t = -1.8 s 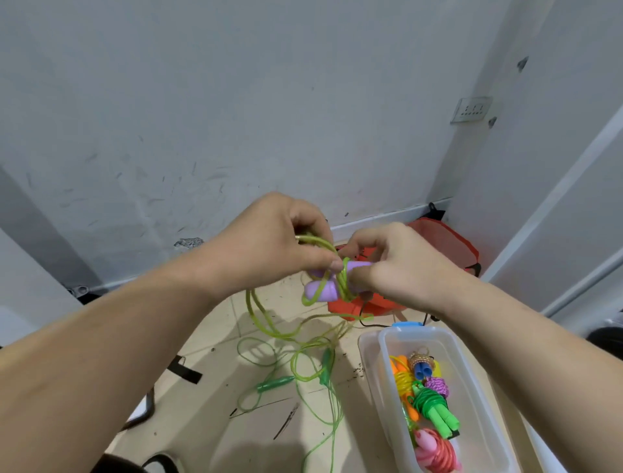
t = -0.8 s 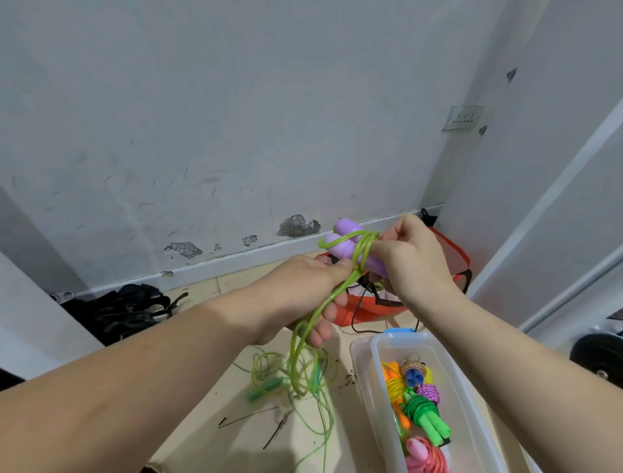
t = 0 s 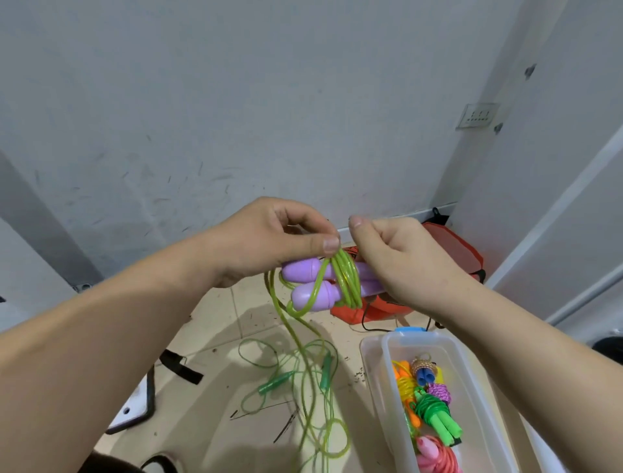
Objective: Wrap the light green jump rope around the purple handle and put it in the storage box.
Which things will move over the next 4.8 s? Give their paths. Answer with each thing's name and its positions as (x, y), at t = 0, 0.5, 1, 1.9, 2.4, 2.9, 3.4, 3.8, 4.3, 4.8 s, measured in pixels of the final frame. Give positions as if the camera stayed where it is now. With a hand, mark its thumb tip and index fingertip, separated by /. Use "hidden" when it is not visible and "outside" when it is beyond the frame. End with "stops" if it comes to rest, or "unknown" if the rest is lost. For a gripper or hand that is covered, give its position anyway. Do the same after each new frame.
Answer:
light green jump rope with purple handles: (341, 280) (358, 241) (384, 277) (384, 247) (380, 271) (359, 276) (384, 249) (351, 241) (354, 239) (374, 263)
left hand: (334, 245)/(334, 241) (340, 264)/(349, 293) (373, 276)/(367, 290) (380, 293)/(376, 308) (365, 298)/(354, 302) (322, 244)/(332, 244) (369, 253)/(369, 277) (355, 214)/(324, 251) (347, 217)/(326, 255) (357, 263)/(345, 274)
right hand: (353, 214)/(385, 253) (376, 233)/(387, 241) (403, 236)/(411, 273) (435, 206)/(413, 245) (404, 212)/(401, 250) (380, 210)/(394, 259) (428, 206)/(414, 244) (373, 221)/(380, 241) (356, 263)/(357, 273) (391, 284)/(376, 262)

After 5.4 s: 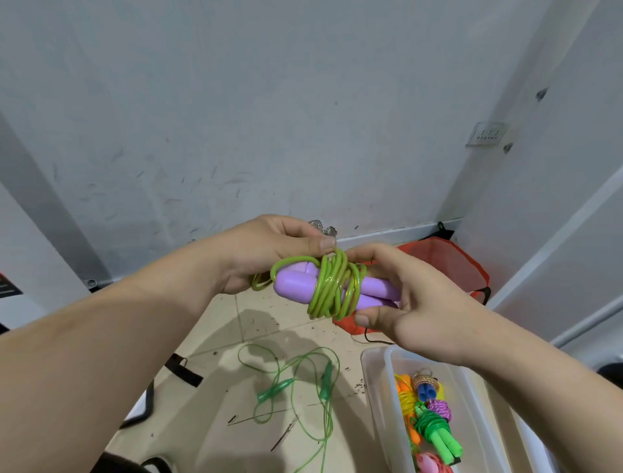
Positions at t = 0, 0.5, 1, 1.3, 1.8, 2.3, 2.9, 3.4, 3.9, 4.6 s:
light green jump rope with purple handles: (335, 285) (367, 246) (383, 243) (392, 248) (389, 250) (392, 250) (383, 250) (390, 240) (391, 245) (389, 252)
left hand: (336, 252)/(332, 256) (341, 254)/(353, 256) (353, 238)/(363, 239) (385, 262)/(370, 237) (378, 229)/(370, 245) (399, 246)/(367, 261) (372, 236)/(371, 220) (342, 232)/(318, 207) (361, 228)/(348, 202) (382, 254)/(391, 242)
right hand: (358, 318)/(339, 262) (377, 287)/(376, 219) (373, 274)/(373, 231) (367, 291)/(387, 242) (364, 281)/(354, 257) (370, 296)/(352, 261) (355, 287)/(358, 249) (370, 266)/(362, 253) (379, 264)/(371, 276) (357, 284)/(361, 260)

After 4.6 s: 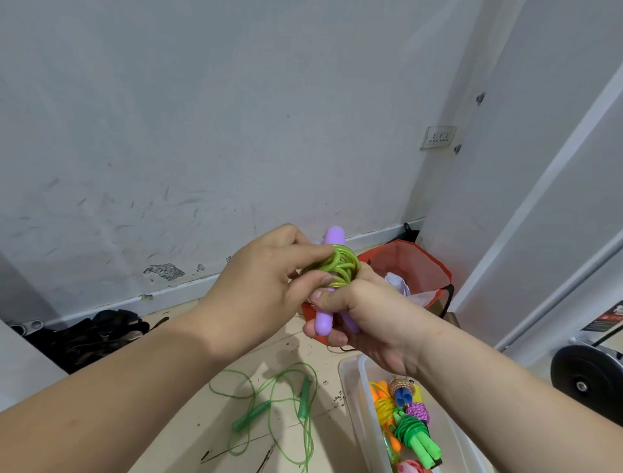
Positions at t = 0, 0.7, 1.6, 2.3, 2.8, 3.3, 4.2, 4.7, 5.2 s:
light green jump rope with purple handles: (339, 266) (339, 256) (330, 244) (333, 261) (338, 270) (342, 282) (341, 273) stops
left hand: (328, 271)/(338, 257) (323, 263)/(340, 252) (320, 246)/(322, 231) (315, 253)/(318, 250) (318, 273)/(328, 257) (322, 283)/(323, 279) (317, 274)/(327, 262) (324, 270)/(326, 259) (318, 264)/(325, 254)
right hand: (310, 302)/(316, 276) (315, 288)/(331, 234) (322, 247)/(311, 208) (321, 279)/(314, 230) (331, 293)/(316, 251) (332, 306)/(317, 266) (330, 287)/(327, 252) (325, 284)/(323, 254) (336, 277)/(322, 252)

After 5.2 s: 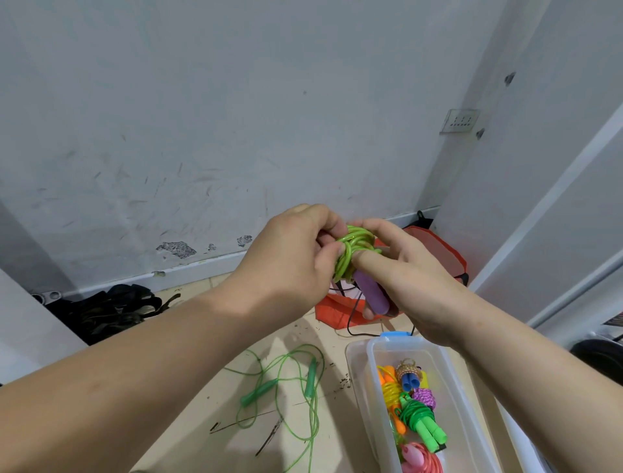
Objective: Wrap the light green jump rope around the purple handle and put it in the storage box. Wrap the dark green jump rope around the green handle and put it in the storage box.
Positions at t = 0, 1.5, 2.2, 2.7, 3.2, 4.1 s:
light green jump rope with purple handles: (356, 252) (349, 259) (365, 271) (435, 386) (413, 378) (394, 391)
left hand: (335, 241)/(343, 231) (329, 251)/(333, 251) (348, 252)/(344, 246) (409, 373)/(412, 388) (369, 391)/(371, 386) (295, 466)/(296, 450)
right hand: (354, 256)/(340, 230) (342, 285)/(338, 234) (359, 293)/(367, 249) (424, 416)/(435, 410) (416, 391)/(427, 372) (317, 396)/(315, 393)

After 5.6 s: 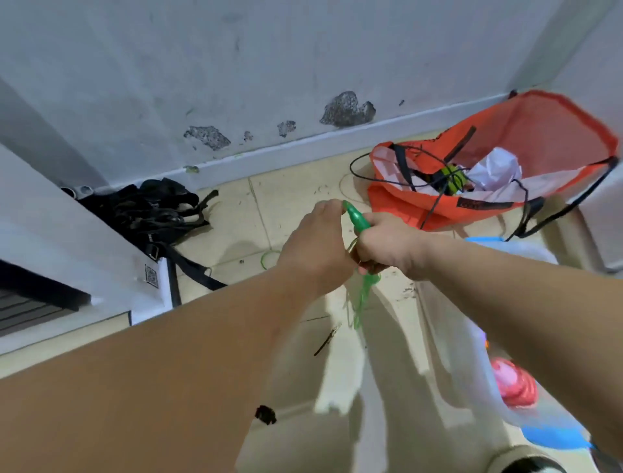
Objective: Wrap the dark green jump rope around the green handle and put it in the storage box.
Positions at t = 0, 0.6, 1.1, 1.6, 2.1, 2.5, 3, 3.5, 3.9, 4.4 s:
dark green jump rope with green handles: (362, 258) (445, 253) (441, 186) (509, 143) (509, 171) (454, 188) (469, 145) (506, 173) (496, 131) (488, 172)
left hand: (349, 253)/(345, 212) outside (439, 156)/(425, 188) outside (574, 104)/(547, 130) (540, 21)/(508, 63) outside (552, 38)/(550, 75) (483, 11)/(495, 12) outside
right hand: (369, 254)/(351, 245) (584, 4)/(523, 36) outside outside outside outside (532, 19)/(530, 37) outside outside outside/(505, 57)

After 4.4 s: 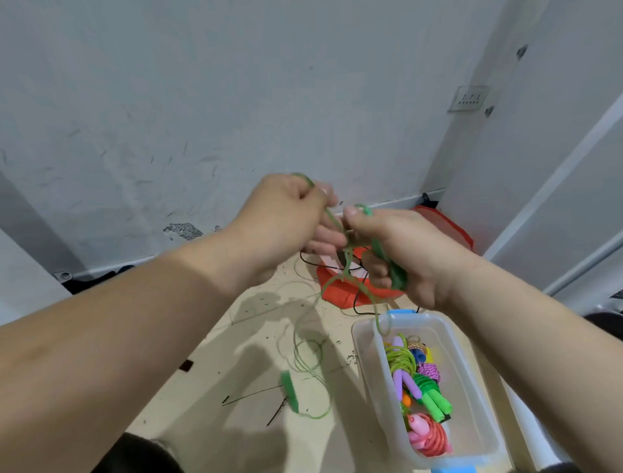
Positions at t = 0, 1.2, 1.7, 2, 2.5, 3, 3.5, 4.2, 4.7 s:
dark green jump rope with green handles: (346, 283) (343, 290) (349, 277) (324, 266) (348, 274) (359, 271) (350, 269) (335, 283) (342, 281)
left hand: (321, 192)/(331, 208) (355, 273)/(362, 268) (346, 202)/(354, 221) (307, 165)/(314, 186) (332, 219)/(356, 228) (319, 182)/(327, 183) (328, 257)/(339, 257) (317, 218)/(325, 216) (321, 179)/(332, 188)
right hand: (347, 206)/(341, 232) (359, 192)/(346, 209) (368, 182)/(346, 205) (340, 233)/(336, 243) (360, 201)/(336, 208) (345, 211)/(328, 240) (355, 186)/(351, 197) (348, 200)/(344, 223) (366, 180)/(333, 231)

